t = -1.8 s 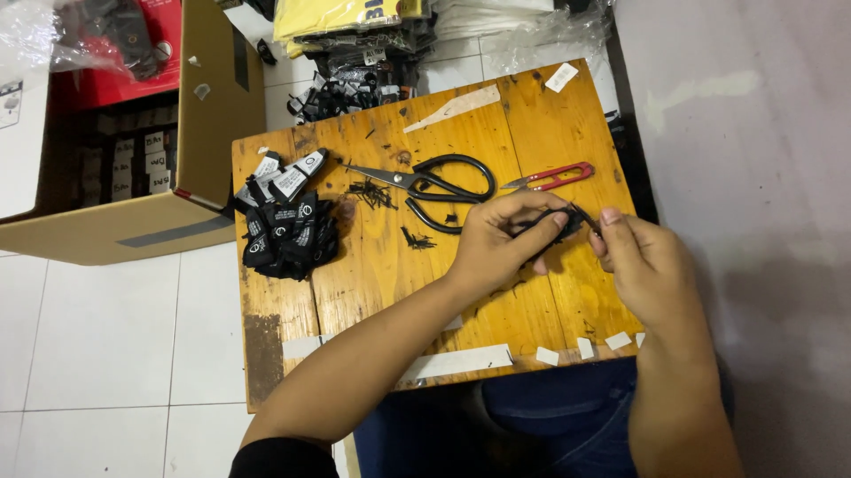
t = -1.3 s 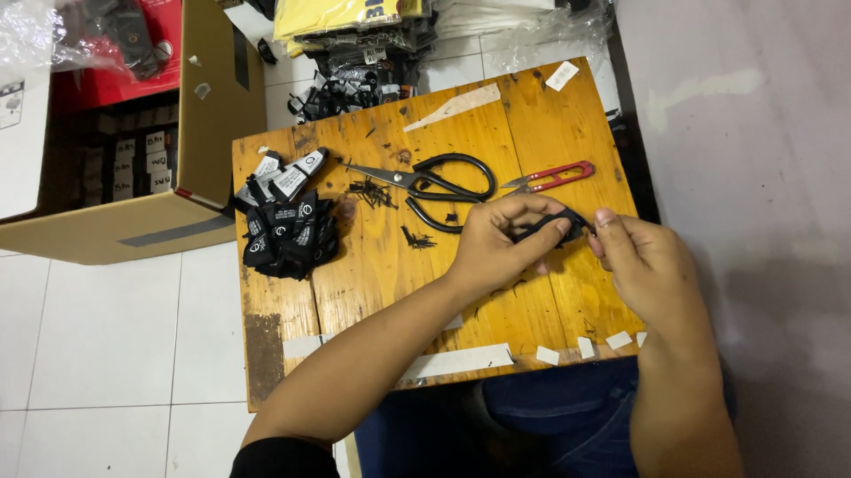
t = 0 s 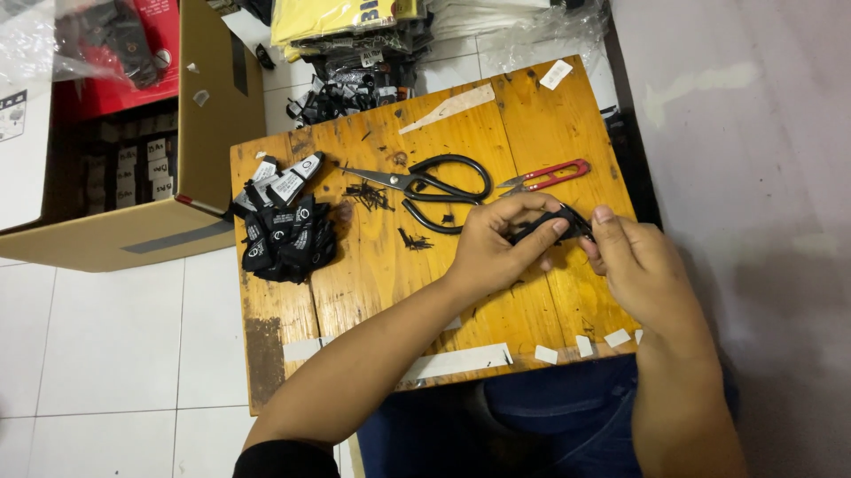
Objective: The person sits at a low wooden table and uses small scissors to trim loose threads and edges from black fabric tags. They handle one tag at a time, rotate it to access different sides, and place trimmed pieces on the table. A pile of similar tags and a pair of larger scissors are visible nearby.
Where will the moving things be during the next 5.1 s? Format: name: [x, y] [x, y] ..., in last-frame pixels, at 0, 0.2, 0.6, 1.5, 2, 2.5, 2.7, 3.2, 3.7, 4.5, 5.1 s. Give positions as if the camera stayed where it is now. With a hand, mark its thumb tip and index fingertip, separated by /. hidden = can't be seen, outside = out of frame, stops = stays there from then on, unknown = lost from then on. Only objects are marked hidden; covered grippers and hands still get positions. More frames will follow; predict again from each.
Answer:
small black thread snips with white band: [585, 228] [585, 227] [586, 228] [586, 229] [632, 211] [637, 215] [649, 215] [660, 217] [824, 215] [771, 257] [655, 236]
black fabric tag bunch: [551, 227] [550, 226] [552, 225] [553, 225] [554, 221] [577, 227] [584, 225] [601, 217] [814, 258] [684, 245] [581, 225]
left hand: [561, 227]/[563, 211] [562, 227]/[563, 212] [563, 226]/[562, 212] [567, 226]/[568, 205] [563, 222]/[564, 194] [559, 237]/[569, 179] [568, 242]/[569, 181] [549, 212]/[569, 196] [568, 229]/[577, 189] [544, 228]/[574, 216] [568, 243]/[572, 232]
right hand: [599, 210]/[588, 262] [599, 210]/[590, 263] [598, 210]/[588, 263] [605, 200]/[589, 266] [682, 192]/[612, 239] [602, 205]/[605, 205] [607, 203]/[607, 207] [615, 204]/[616, 208] [811, 230]/[768, 237] [705, 243]/[731, 245] [598, 252]/[611, 232]

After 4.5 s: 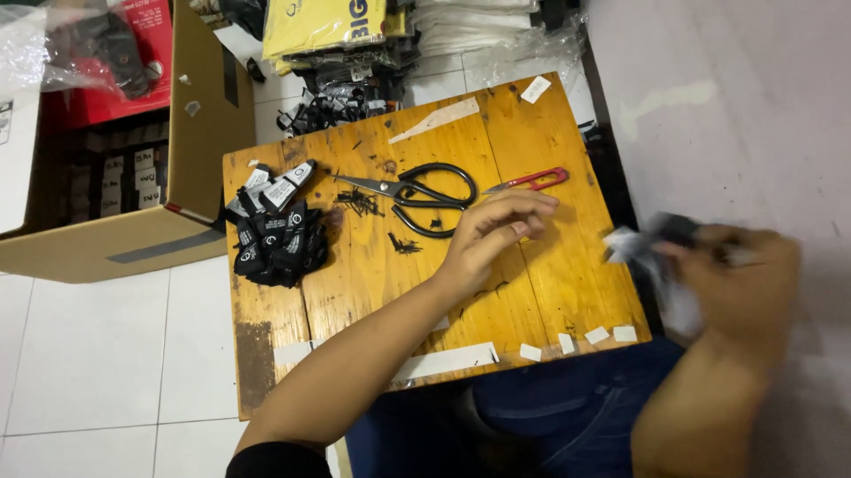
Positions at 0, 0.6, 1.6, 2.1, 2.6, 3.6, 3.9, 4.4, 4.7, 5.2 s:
small black thread snips with white band: [731, 252] [627, 233] [714, 226] [725, 243] [594, 432] [501, 423] [525, 415] [569, 345] [508, 308] [511, 301]
black fabric tag bunch: [654, 243] [558, 221] [657, 229] [654, 230] [548, 410] [458, 415] hidden hidden hidden hidden
left hand: [524, 225]/[552, 214] [547, 238]/[551, 229] [535, 234]/[550, 221] [500, 228]/[537, 208] [473, 412]/[456, 404] [434, 441]/[441, 436] [431, 438]/[437, 431] [285, 356]/[290, 352] [261, 227]/[245, 235] [330, 241]/[310, 240]
right hand: [673, 241]/[695, 242] [575, 249]/[587, 230] [649, 246]/[666, 219] [658, 245]/[665, 229] [571, 411]/[568, 401] [500, 411]/[482, 396] [522, 411]/[509, 401] [551, 348]/[561, 328] [485, 314]/[519, 317] [496, 306]/[518, 316]

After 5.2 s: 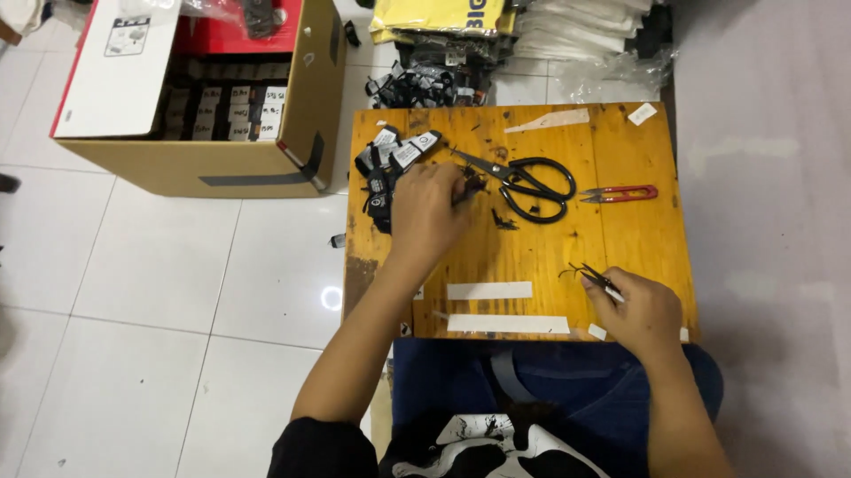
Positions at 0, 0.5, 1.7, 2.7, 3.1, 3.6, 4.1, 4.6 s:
small black thread snips with white band: [602, 283] [587, 118] [578, 143] [534, 150] [532, 151] hidden hidden hidden
black fabric tag bunch with white logo: [468, 187] [503, 145] [509, 153] [512, 155] [515, 154] stops
left hand: [465, 203]/[454, 198] [488, 116]/[521, 125] [513, 131]/[529, 126] [503, 127]/[529, 116] [505, 128]/[531, 114] [515, 136]/[539, 126] stops
right hand: [589, 284]/[605, 296] [551, 132]/[580, 144] [543, 130]/[577, 156] [545, 129]/[564, 173] stops

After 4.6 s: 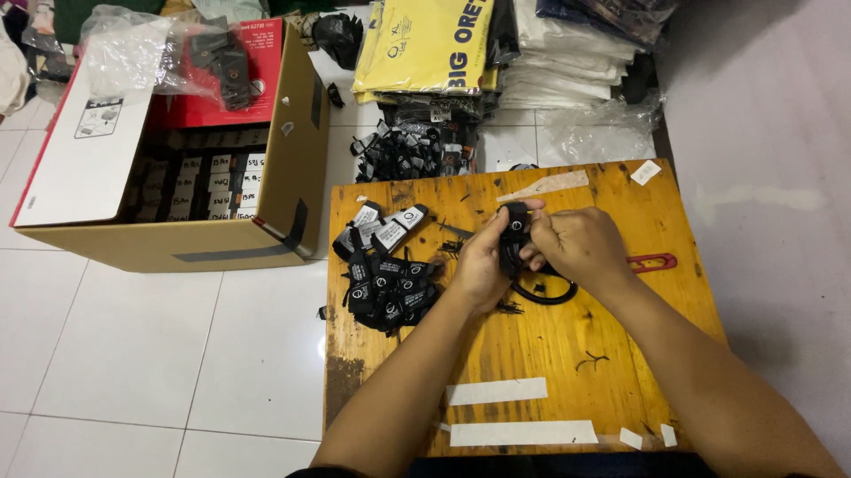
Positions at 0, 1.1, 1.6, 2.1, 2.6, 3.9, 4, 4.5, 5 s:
small black thread snips with white band: hidden hidden [580, 198] [540, 248] [572, 229] [537, 224] [536, 224] hidden hidden
black fabric tag bunch with white logo: [515, 235] [516, 236] [503, 235] [498, 231] [527, 231] [518, 236] [520, 236] [519, 233] [517, 225]
left hand: [508, 211]/[539, 204] [509, 213]/[539, 206] [491, 205]/[524, 189] [498, 215]/[496, 177] [513, 206]/[522, 207] [496, 201]/[533, 205] [500, 204]/[535, 205] [500, 207]/[533, 199] [526, 240]/[532, 196]
right hand: [533, 210]/[560, 255] [534, 214]/[563, 259] [611, 178]/[567, 226] [513, 258]/[516, 255] [538, 211]/[538, 209] [557, 195]/[580, 247] [556, 196]/[576, 247] [546, 201]/[569, 247] [540, 200]/[564, 247]

